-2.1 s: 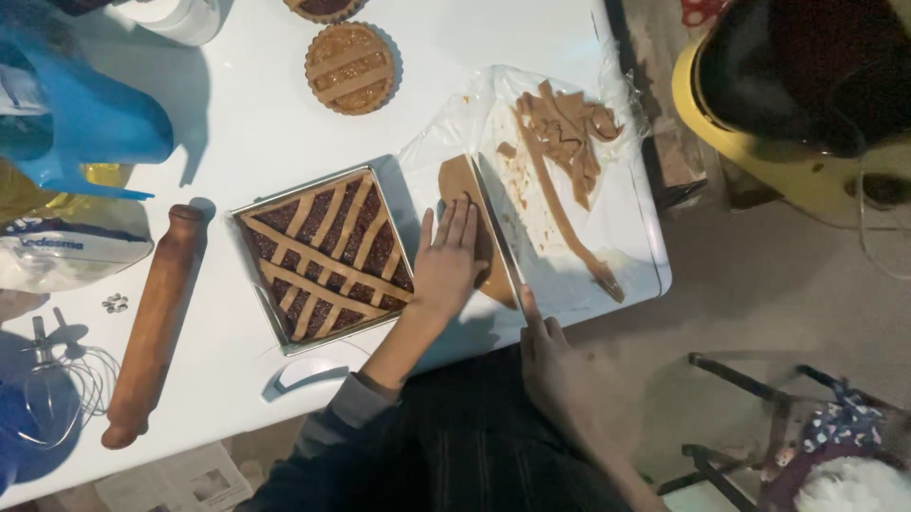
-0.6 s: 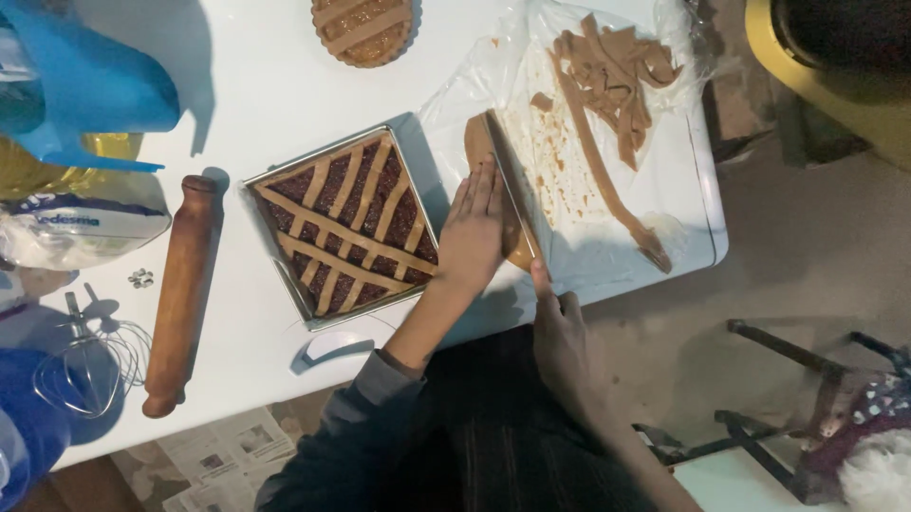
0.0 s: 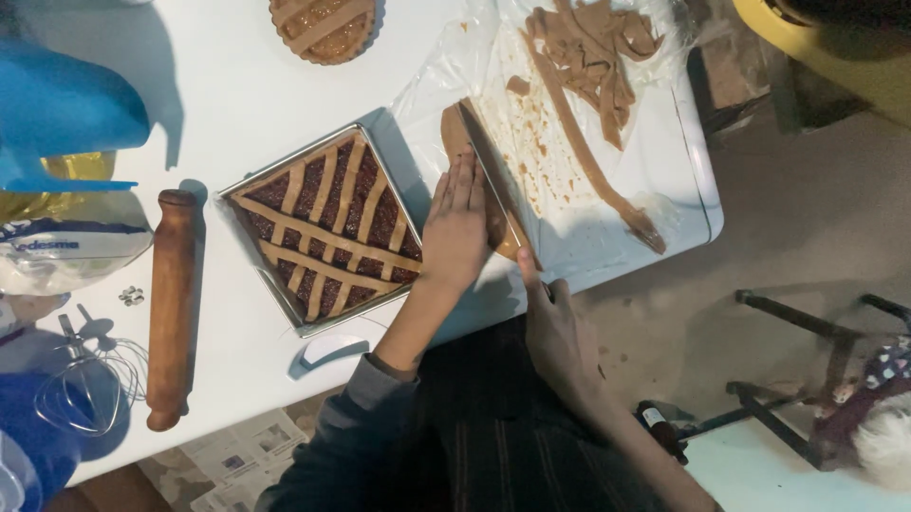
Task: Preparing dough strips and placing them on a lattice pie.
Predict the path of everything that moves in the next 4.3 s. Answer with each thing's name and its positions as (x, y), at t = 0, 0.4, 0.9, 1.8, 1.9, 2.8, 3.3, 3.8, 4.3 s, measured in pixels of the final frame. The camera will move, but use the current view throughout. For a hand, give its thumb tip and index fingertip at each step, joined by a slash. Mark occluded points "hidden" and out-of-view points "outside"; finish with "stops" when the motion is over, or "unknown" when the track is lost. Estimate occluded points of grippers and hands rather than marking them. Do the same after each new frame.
kitchen knife with black handle: (511, 225) (511, 224) (512, 220) (506, 210) (505, 209) (498, 219) (498, 223) (501, 206) (513, 232)
left hand: (477, 209)/(472, 162) (478, 211)/(472, 160) (484, 216)/(473, 163) (493, 228)/(473, 163) (493, 228)/(472, 163) (473, 218)/(470, 167) (484, 228)/(466, 164) stops
right hand: (536, 306)/(528, 253) (538, 307)/(530, 252) (538, 307)/(528, 249) (539, 300)/(528, 233) (536, 298)/(529, 234) (529, 320)/(525, 258) (523, 312)/(522, 263) (532, 299)/(528, 242) (540, 291)/(542, 222)

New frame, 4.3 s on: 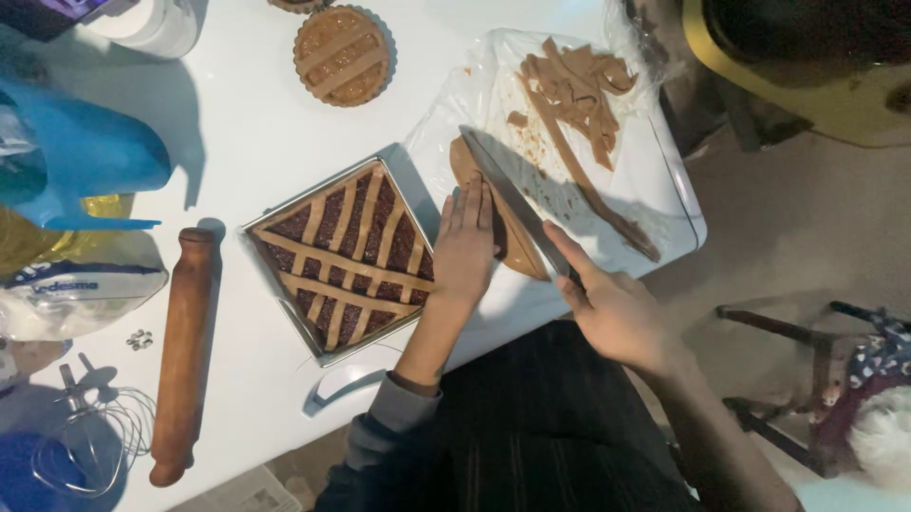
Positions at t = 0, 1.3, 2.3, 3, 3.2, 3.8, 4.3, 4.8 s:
kitchen knife with black handle: (532, 223) (591, 370) (581, 135) (576, 128) stops
long cut dough strip: (507, 213) (507, 213) (507, 213) (507, 213) (502, 199) (504, 203) (517, 204) (530, 221)
left hand: (494, 248)/(481, 186) (511, 263)/(484, 196) (463, 184)/(456, 144) (454, 155)/(448, 117) (459, 153)/(448, 113) (459, 150)/(444, 108) (441, 146)/(444, 97) (440, 161)/(440, 113)
right hand: (556, 282)/(551, 221) (606, 443)/(611, 375) (610, 200)/(593, 167) (475, 147)/(468, 132) (473, 146)/(461, 128) (473, 157)/(460, 137) (553, 239)/(543, 231) (587, 275)/(577, 267)

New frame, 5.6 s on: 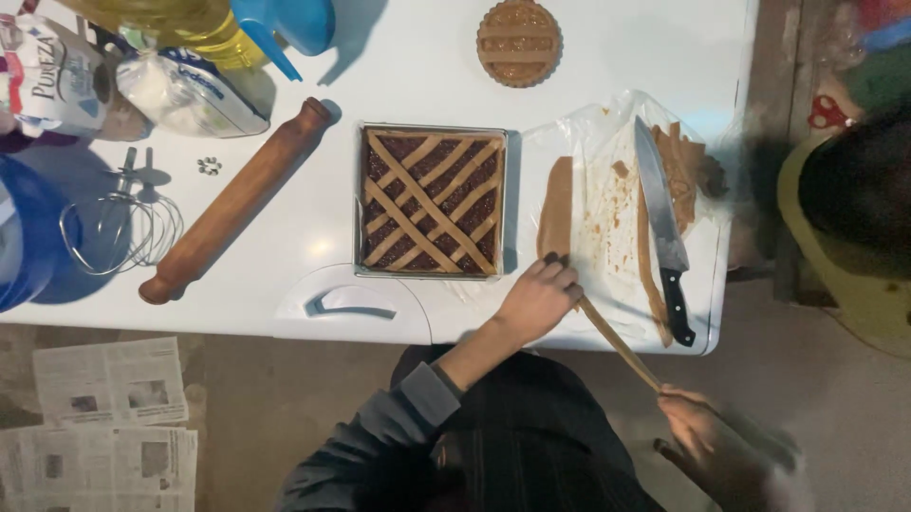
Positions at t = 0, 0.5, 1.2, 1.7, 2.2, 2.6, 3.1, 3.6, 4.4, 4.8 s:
long cut dough strip: (605, 330) (678, 355) (491, 254) (472, 202) (461, 196) (461, 194) (458, 196) (456, 194) (450, 194) (449, 197)
left hand: (572, 309)/(571, 297) (591, 375)/(596, 349) (431, 222)/(433, 205) (421, 145)/(421, 138) (412, 134)/(413, 124) (411, 134)/(410, 119) (411, 135)/(409, 118) (412, 137)/(405, 117) (403, 145)/(402, 116) (403, 147)/(406, 116)
right hand: (666, 428)/(673, 398) (839, 389)/(843, 379) (584, 330)/(592, 312) (523, 263)/(532, 256) (511, 260)/(520, 256) (509, 251)/(518, 249) (508, 247)/(517, 246) (502, 240)/(511, 239) (495, 226)/(518, 225) (487, 234)/(518, 229)

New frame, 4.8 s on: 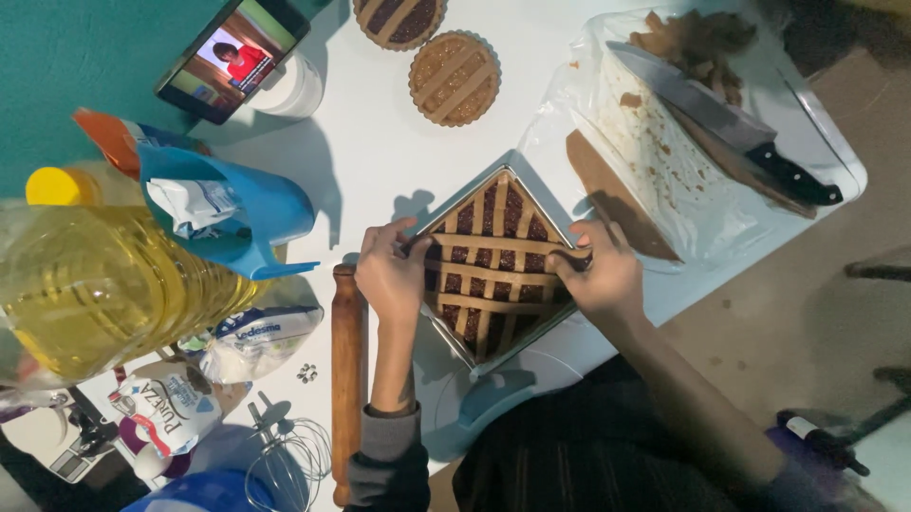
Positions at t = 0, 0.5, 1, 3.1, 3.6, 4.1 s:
kitchen knife with black handle: (729, 122) (729, 122) (744, 121) hidden hidden (533, 79)
left hand: (428, 244)/(410, 220) (506, 280)/(494, 254) (541, 333)/(517, 321) (594, 278)/(600, 296) (584, 285)/(573, 284) (592, 275)/(572, 280)
right hand: (551, 256)/(575, 229) (581, 253)/(598, 222) (789, 185)/(826, 137) unknown

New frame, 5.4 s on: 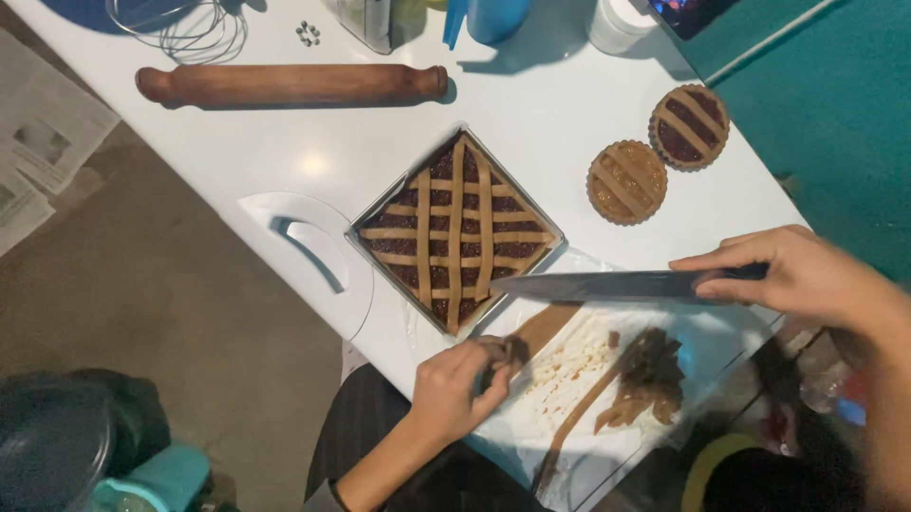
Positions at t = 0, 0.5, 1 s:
kitchen knife with black handle: (641, 286) (644, 330) (599, 393)
small dough offcut: (498, 356) (533, 371) (566, 385)
left hand: (505, 368)/(497, 360) (562, 390)/(571, 354) (510, 414)/(521, 389)
right hand: (698, 301)/(674, 272) (649, 391)/(654, 367) (569, 411)/(606, 408)

